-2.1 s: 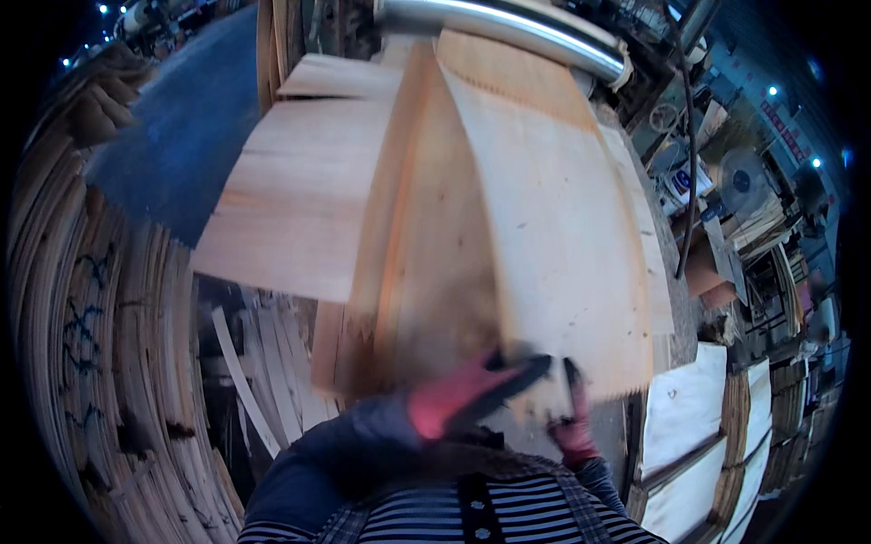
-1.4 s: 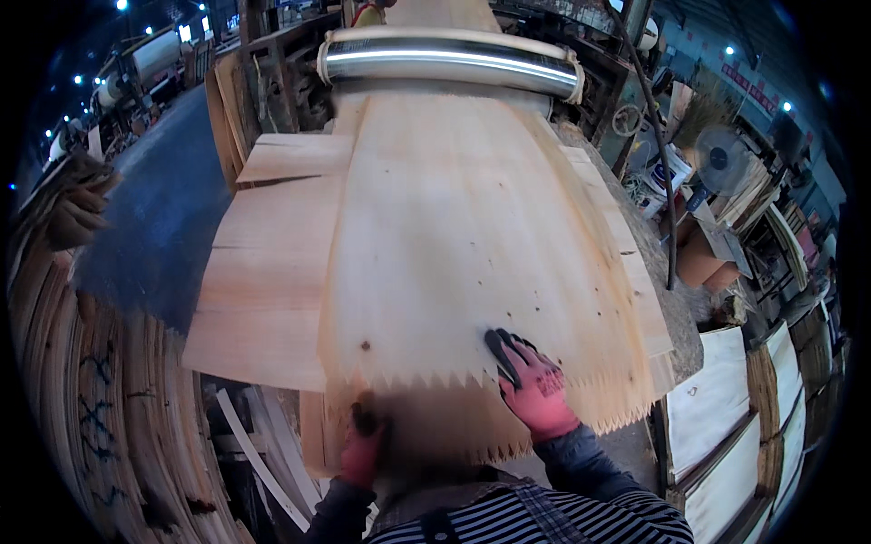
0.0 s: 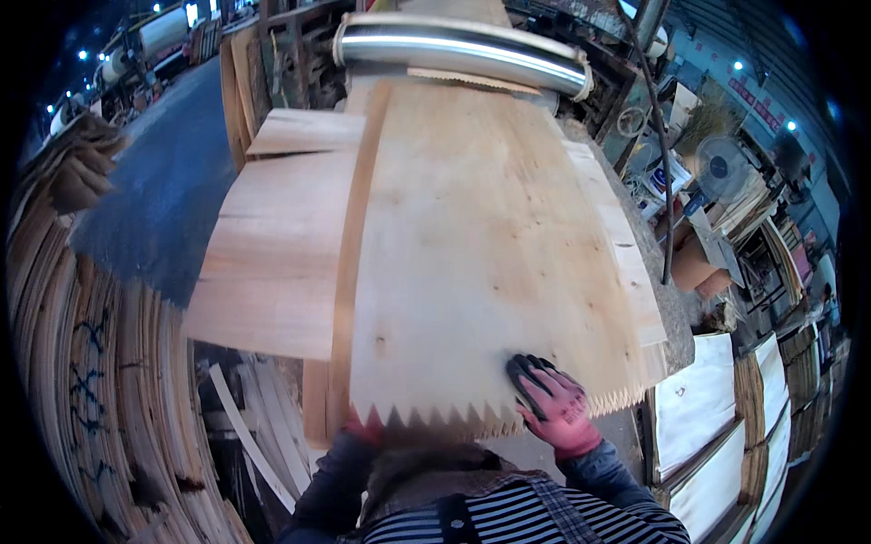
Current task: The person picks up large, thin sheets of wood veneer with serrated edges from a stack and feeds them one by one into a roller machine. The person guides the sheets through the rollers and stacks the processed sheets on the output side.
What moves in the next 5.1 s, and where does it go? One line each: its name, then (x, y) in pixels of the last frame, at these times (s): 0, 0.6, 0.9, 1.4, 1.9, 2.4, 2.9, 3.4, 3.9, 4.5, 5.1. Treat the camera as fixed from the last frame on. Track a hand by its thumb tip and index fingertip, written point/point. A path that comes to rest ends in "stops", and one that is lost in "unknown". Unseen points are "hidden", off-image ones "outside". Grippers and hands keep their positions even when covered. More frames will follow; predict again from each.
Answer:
serrated veneer sheet: (483, 231) (524, 131) (495, 133) (495, 133) hidden hidden hidden hidden hidden hidden hidden
serrated veneer sheet: (449, 430) (449, 430) (494, 270) (492, 326) (541, 157) (455, 109) (455, 109) hidden hidden hidden hidden
serrated veneer sheet: hidden hidden hidden hidden (487, 366) (468, 260) (505, 258) (498, 186) (500, 131) (484, 91) hidden
serrated veneer sheet: hidden hidden hidden hidden hidden hidden (400, 262) (400, 262) (400, 262) (536, 256) (551, 155)
left hand: (389, 383)/(377, 358) (387, 352)/(366, 329) (380, 323)/(383, 320) (356, 322)/(362, 301) (356, 339)/(350, 328) (360, 352)/(363, 342) (427, 307)/(443, 281) (381, 360)/(374, 343) (379, 341)/(395, 338) (429, 326)/(395, 294) (376, 359)/(365, 338)
right hand: (518, 407)/(520, 377) (477, 252)/(483, 224) (496, 394)/(506, 349) (555, 475)/(567, 446) (498, 307)/(500, 281) (471, 359)/(473, 312) (576, 442)/(584, 413) (506, 336)/(510, 310) (465, 273)/(476, 239) (500, 441)/(516, 408) (472, 305)/(477, 279)

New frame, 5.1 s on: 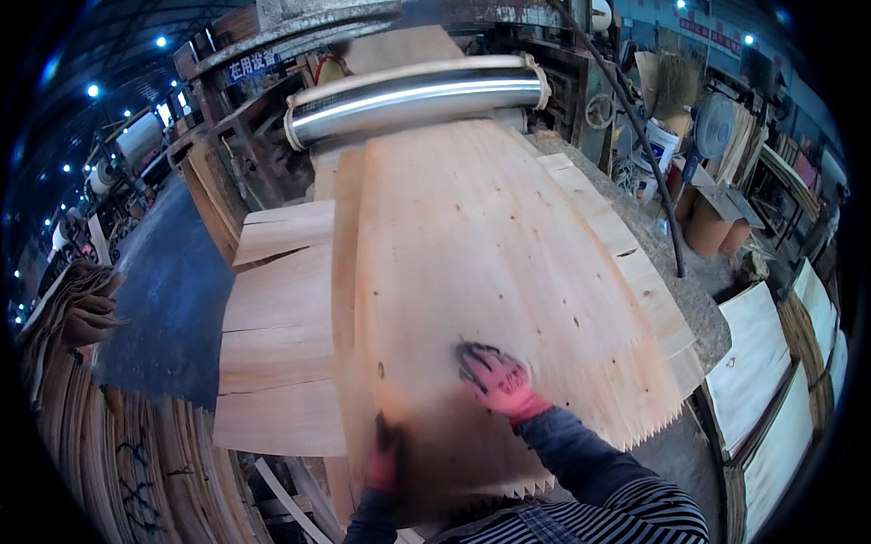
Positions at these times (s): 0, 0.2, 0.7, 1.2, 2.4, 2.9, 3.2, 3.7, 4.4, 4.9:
serrated veneer sheet: (476, 238) (480, 213) (418, 214) (418, 214) hidden hidden hidden hidden hidden hidden
serrated veneer sheet: (504, 442) (504, 442) (505, 355) (456, 377) (387, 216) hidden hidden hidden hidden hidden
serrated veneer sheet: hidden hidden hidden hidden (367, 471) (404, 373) (427, 274) (437, 222) (401, 185) hidden
serrated veneer sheet: hidden hidden hidden hidden hidden hidden (514, 451) (514, 451) (503, 319) (471, 270)
left hand: (397, 439)/(383, 421) (398, 436)/(381, 419) (440, 413)/(448, 402) (420, 486)/(397, 464) (401, 466)/(410, 441) (405, 466)/(401, 452) (405, 476)/(398, 457) (401, 471)/(391, 454) (441, 465)/(391, 429) (419, 470)/(391, 448)
right hand: (468, 382)/(466, 355) (464, 330)/(464, 307) (538, 513)/(539, 466) (564, 519)/(572, 489) (519, 483)/(517, 440) (498, 426)/(509, 392) (475, 367)/(490, 338) (446, 294)/(463, 264) (506, 510)/(509, 471) (501, 440)/(501, 411)

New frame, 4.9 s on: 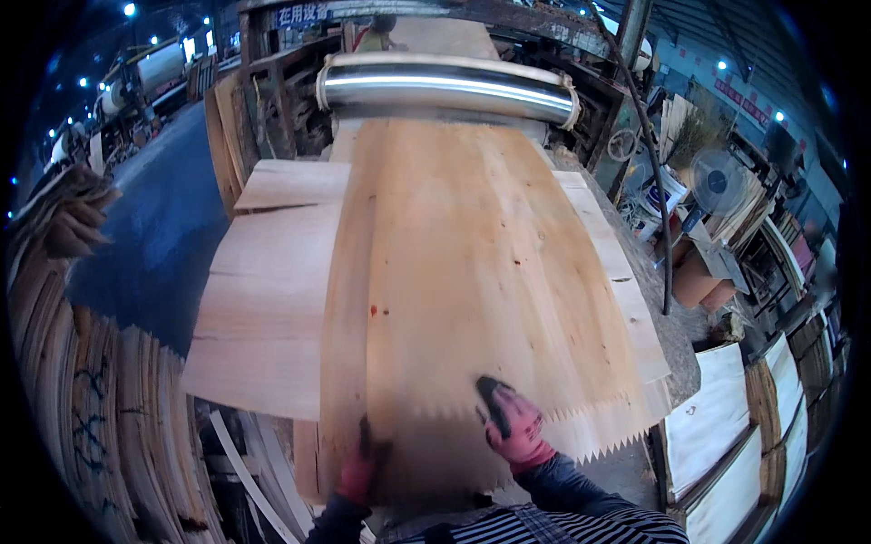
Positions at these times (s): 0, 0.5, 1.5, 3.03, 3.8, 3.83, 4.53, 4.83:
serrated veneer sheet: (483, 258) (478, 268) (522, 329) (642, 428) hidden hidden hidden hidden
left hand: (389, 449)/(363, 422) (351, 422)/(325, 393) (307, 443)/(306, 437) (618, 518)/(633, 493) unknown
right hand: (484, 427)/(491, 398) (460, 470)/(464, 432) (592, 475)/(620, 465) unknown

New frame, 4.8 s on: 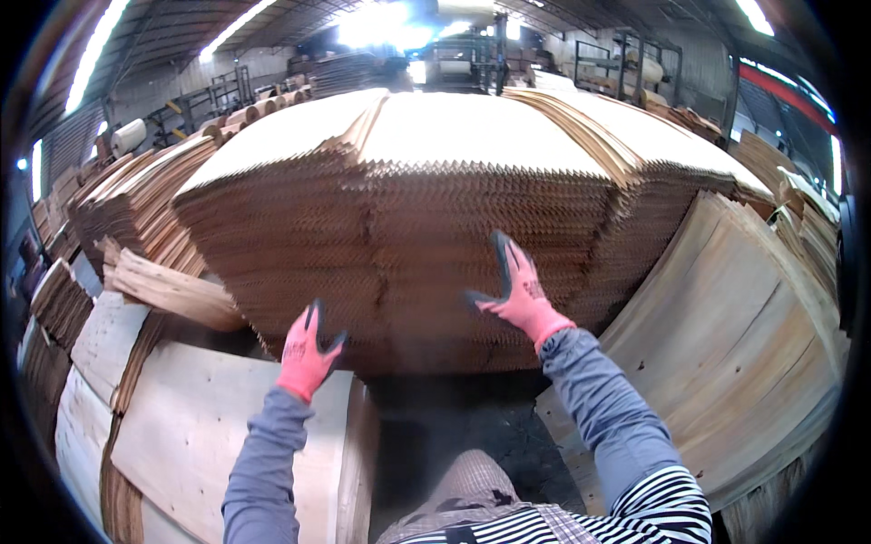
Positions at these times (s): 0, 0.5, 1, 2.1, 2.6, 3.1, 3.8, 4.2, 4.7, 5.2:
bundle of serrated veneer sheets: (293, 136) (293, 136) (291, 151) (284, 143) (285, 137) (268, 152) (293, 299) (293, 269) (305, 246) (317, 236)
left hand: (339, 344)/(314, 305) (431, 200)/(422, 159) (185, 181)/(170, 184) (280, 169)/(268, 139) (251, 161)/(246, 143) (234, 183)/(238, 177) (300, 506)/(271, 490) (336, 495)/(327, 488) (182, 309)/(171, 309) (186, 325)/(210, 321)
right hand: (479, 306)/(504, 235) (494, 191)/(510, 154) (412, 112)/(418, 107) (369, 130)/(361, 113) (338, 107)/(331, 113) (334, 142)/(322, 149) (440, 442)/(432, 418) (445, 431)/(445, 419) (471, 431)/(474, 423) (445, 264)/(452, 274)

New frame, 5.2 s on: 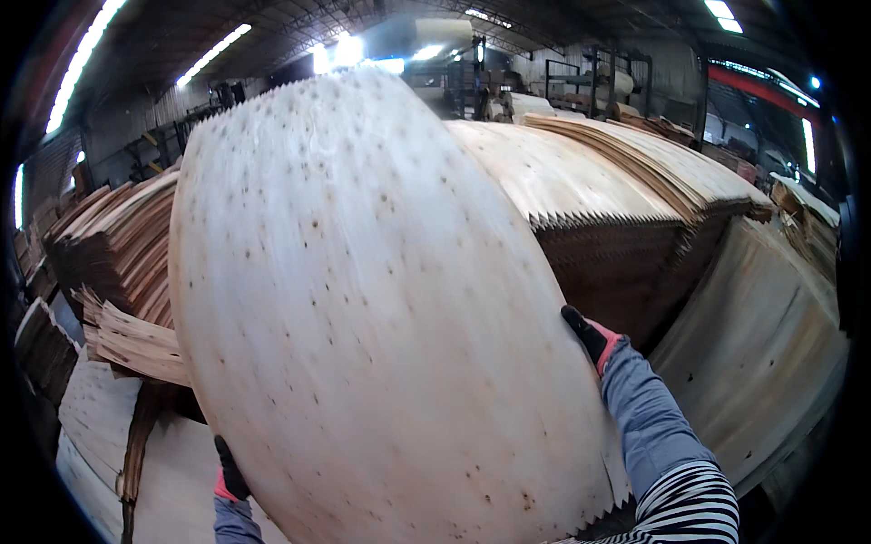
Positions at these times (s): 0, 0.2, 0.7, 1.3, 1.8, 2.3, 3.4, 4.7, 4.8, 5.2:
bundle of serrated veneer sheets: (374, 306) (385, 310) (432, 454) outside outside hidden hidden (744, 519) stops
left hand: (220, 438)/(247, 424) (225, 475)/(257, 454) outside unknown
right hand: (565, 334)/(563, 341) (573, 326)/(566, 346) (585, 354)/(576, 361) (463, 297)/(451, 302) (268, 382)/(261, 429) (239, 508)/outside outside (583, 456)/(583, 513) (578, 449)/(590, 502) (660, 381)/(715, 416)

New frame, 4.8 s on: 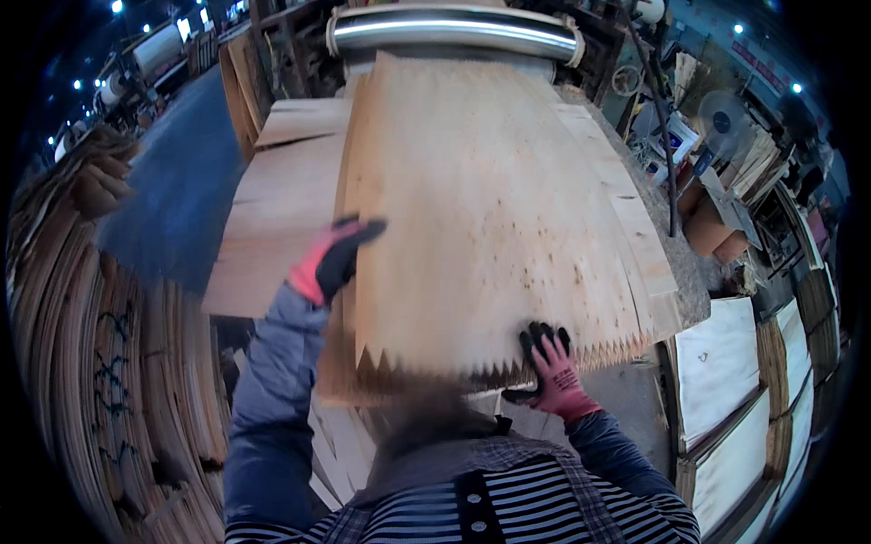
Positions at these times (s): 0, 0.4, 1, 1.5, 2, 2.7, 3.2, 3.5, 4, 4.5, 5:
serrated veneer sheet: (490, 211) (504, 200) (489, 113) (461, 59) (461, 59) hidden hidden hidden hidden hidden hidden
serrated veneer sheet: hidden hidden (479, 273) (487, 193) (451, 221) (467, 106) (407, 104) (407, 104) hidden hidden hidden
serrated veneer sheet: hidden hidden hidden hidden hidden (473, 284) (463, 231) (450, 243) (462, 113) (433, 62) (433, 62)
serrated veneer sheet: hidden hidden hidden hidden hidden hidden hidden hidden (462, 317) (474, 211) (489, 226)
left hand: (374, 229)/(383, 223) (337, 324)/(326, 297) (327, 338)/(318, 329) (359, 233)/(371, 226) (363, 336)/(374, 306) (363, 370)/(346, 352) (405, 329)/(421, 306) (395, 351)/(411, 329) (357, 357)/(337, 336) (356, 324)/(354, 313) (411, 376)/(422, 357)
right hand: (526, 393)/(534, 344) (626, 347)/(628, 301) (504, 218)/(498, 197) (524, 377)/(514, 339) (593, 407)/(607, 382) (518, 200)/(519, 178) (518, 413)/(517, 356) (564, 428)/(572, 403) (480, 271)/(480, 241) (471, 290)/(471, 251) (572, 418)/(584, 383)

